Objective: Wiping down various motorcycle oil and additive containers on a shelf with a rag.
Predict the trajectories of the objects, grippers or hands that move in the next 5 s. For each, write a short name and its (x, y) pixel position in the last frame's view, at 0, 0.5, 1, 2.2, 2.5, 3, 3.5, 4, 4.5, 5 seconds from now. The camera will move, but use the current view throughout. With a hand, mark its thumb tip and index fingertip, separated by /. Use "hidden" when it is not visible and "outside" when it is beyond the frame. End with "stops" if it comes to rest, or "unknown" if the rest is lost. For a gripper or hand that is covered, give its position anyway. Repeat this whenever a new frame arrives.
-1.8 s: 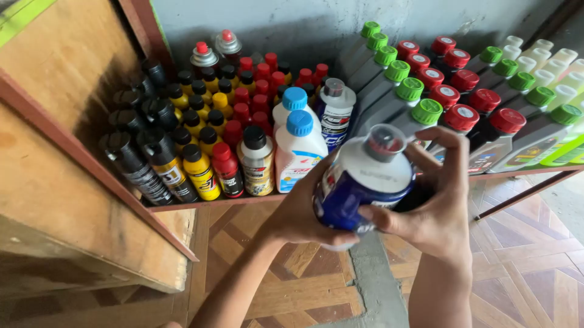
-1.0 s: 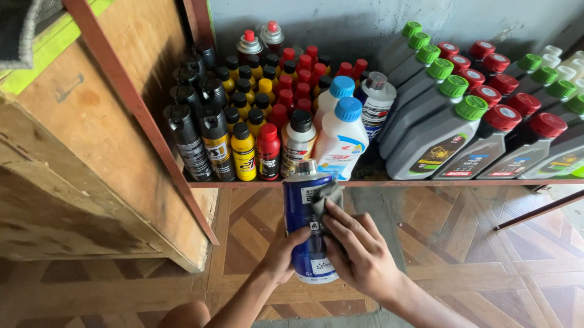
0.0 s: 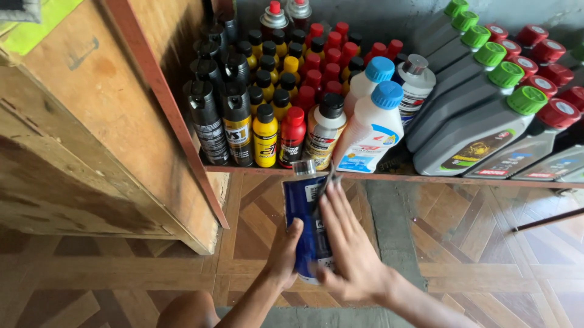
blue and white oil can: (308, 226) (321, 234) (325, 233) (333, 235) (330, 233) (330, 235) (329, 237) (326, 235) (322, 233) (330, 243)
dark gray rag: (325, 188) (332, 182) (345, 203) (344, 196) (340, 204) (337, 200) (340, 194) (321, 222) (319, 242) (328, 211)
left hand: (302, 221)/(315, 206) (315, 227)/(326, 211) (308, 222)/(334, 214) (324, 225)/(333, 216) (327, 227)/(335, 213) (324, 219)/(330, 215) (327, 221)/(331, 218) (317, 220)/(327, 222) (309, 207)/(331, 222) (324, 225)/(335, 226)
right hand: (316, 263)/(322, 199) (339, 254)/(329, 186) (355, 276)/(343, 214) (349, 252)/(342, 197) (346, 271)/(333, 223) (343, 266)/(329, 215) (343, 259)/(330, 211) (339, 293)/(317, 247) (337, 309)/(310, 271) (346, 287)/(319, 236)

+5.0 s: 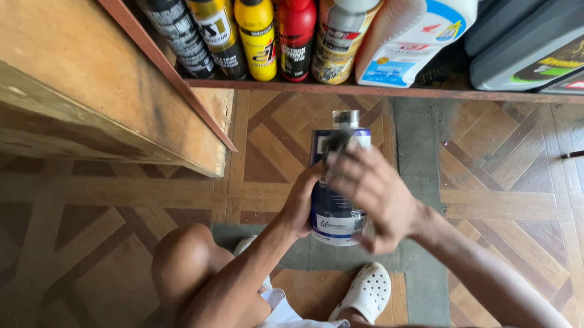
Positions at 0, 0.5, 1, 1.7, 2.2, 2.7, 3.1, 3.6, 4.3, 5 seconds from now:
blue and white oil can: (339, 184) (340, 191) (332, 187) (335, 195) (331, 192) (329, 189) (330, 185) (332, 185) (329, 177) (338, 172)
dark gray rag: (338, 146) (353, 129) (345, 179) (360, 141) (353, 175) (340, 176) (334, 196) (334, 196) (361, 176) (371, 173)
left hand: (332, 163)/(348, 163) (331, 161)/(351, 174) (310, 166)/(340, 169) (321, 164)/(350, 173) (308, 169)/(343, 166) (304, 159)/(342, 165) (299, 161)/(344, 168) (302, 155)/(341, 167) (308, 158)/(336, 153) (361, 179)/(324, 134)
right hand: (352, 238)/(324, 177) (360, 203)/(341, 144) (365, 247)/(341, 199) (348, 218)/(358, 144) (358, 244)/(349, 190) (349, 248)/(333, 196) (348, 262)/(322, 224) (349, 265)/(321, 230) (311, 240)/(355, 155) (325, 222)/(371, 154)

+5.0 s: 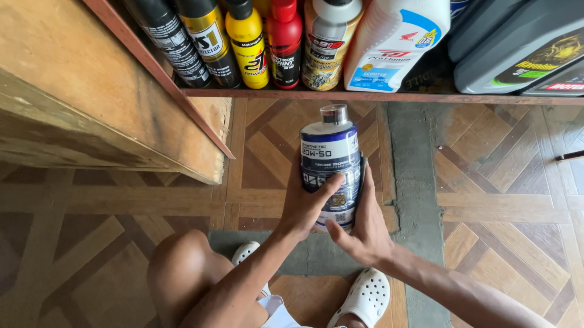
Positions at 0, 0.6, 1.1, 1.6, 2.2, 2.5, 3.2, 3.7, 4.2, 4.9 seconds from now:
blue and white oil can: (330, 173) (322, 175) (327, 185) (330, 188) (330, 191) (330, 196) (331, 194) (317, 176) (333, 180) (322, 181)
dark gray rag: (362, 173) (329, 180) (341, 139) (355, 160) (351, 174) (342, 150) (352, 152) (356, 191) (366, 169) (341, 188)
left hand: (352, 179)/(317, 137) (310, 169)/(316, 143) (322, 168)/(331, 157) (315, 178)/(347, 165) (318, 173)/(344, 165) (325, 177)/(345, 166) (311, 179)/(344, 172) (288, 168)/(312, 170) (341, 192)/(338, 154) (306, 177)/(334, 166)
right hand: (319, 222)/(363, 156) (323, 254)/(317, 204) (338, 217)/(342, 140) (358, 224)/(355, 163) (356, 242)/(345, 184) (340, 238)/(335, 164) (357, 222)/(351, 162) (323, 270)/(357, 182) (325, 236)/(366, 176) (347, 263)/(337, 205)

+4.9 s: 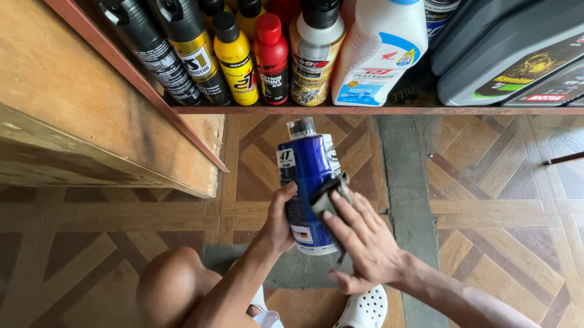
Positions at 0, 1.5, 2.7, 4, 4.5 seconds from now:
dark gray rag: (328, 198) (336, 203) (329, 192) (352, 210) (348, 221)
left hand: (295, 188)/(323, 176) (289, 193)/(318, 177) (317, 188)/(316, 173) (316, 202)/(310, 164) (327, 217)/(298, 154)
right hand: (336, 272)/(325, 215) (329, 279)/(331, 227) (322, 264)/(314, 213) (335, 219)/(336, 177) (357, 204)/(312, 208)

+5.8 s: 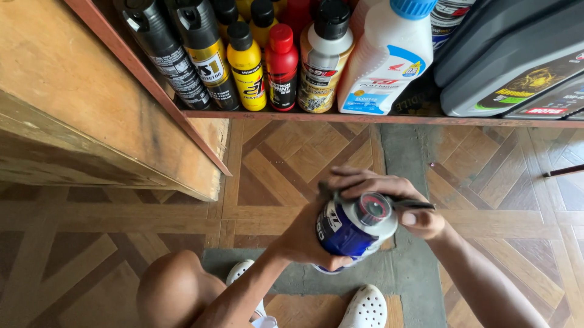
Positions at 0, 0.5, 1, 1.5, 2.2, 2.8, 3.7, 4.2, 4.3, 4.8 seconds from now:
blue and white oil can: (351, 230) (337, 200) (334, 197) (336, 208) (347, 194) (402, 233) (418, 207) (494, 136) (511, 118) (494, 68)
dark gray rag: (401, 202) (384, 215) (419, 196) (380, 207) (376, 211) (452, 203) (475, 216) (576, 136) outside hidden
left hand: (345, 261)/(353, 191) (346, 236)/(331, 172) (346, 230)/(326, 171) (355, 247)/(340, 181) (365, 223)/(332, 171) (393, 283)/(381, 160) (424, 248)/(406, 182) (483, 194)/(525, 61) (495, 179)/(544, 47) (477, 101)/(503, 15)
right hand: (404, 228)/(343, 205) (358, 211)/(370, 187) (413, 179)/(416, 172) (352, 222)/(353, 185) (325, 238)/(364, 160) (424, 280)/(391, 195) (411, 243)/(439, 171) (498, 185)/(527, 93) (514, 167)/(549, 77) (508, 106)/outside

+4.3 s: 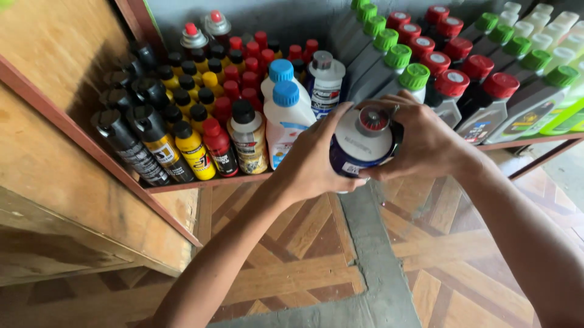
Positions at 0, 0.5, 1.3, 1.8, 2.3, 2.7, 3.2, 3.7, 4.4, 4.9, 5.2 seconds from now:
blue and white oil can: (362, 144) (356, 115) (341, 135) (340, 129) stops
dark gray rag: (398, 133) hidden hidden hidden hidden hidden hidden (462, 60) (292, 172) (266, 258) (261, 224)
blue and white oil can: (324, 87) (324, 87) (324, 87) (324, 87) (329, 71) (332, 60) (345, 42) (374, 101) (277, 241) (268, 245) (269, 251)
left hand: (359, 184)/(351, 102) (351, 137)/(346, 85) (338, 121)/(334, 106) (340, 114)/(334, 94) (330, 58)/(335, 58) (313, 77)/(317, 62) (345, 50)/outside (356, 158)/(369, 39) (273, 242)/(284, 221) (258, 239)/(269, 235) (261, 244)/(272, 239)
right hand: (366, 174)/(364, 117) (363, 136)/(360, 66) (348, 131)/(348, 88) (351, 72)/(335, 54) (329, 96)/(336, 78) (322, 82)/(333, 68) (345, 33)/outside (373, 102)/outside (283, 188)/(279, 145) (277, 256)/(262, 250) (268, 257)/(254, 233)

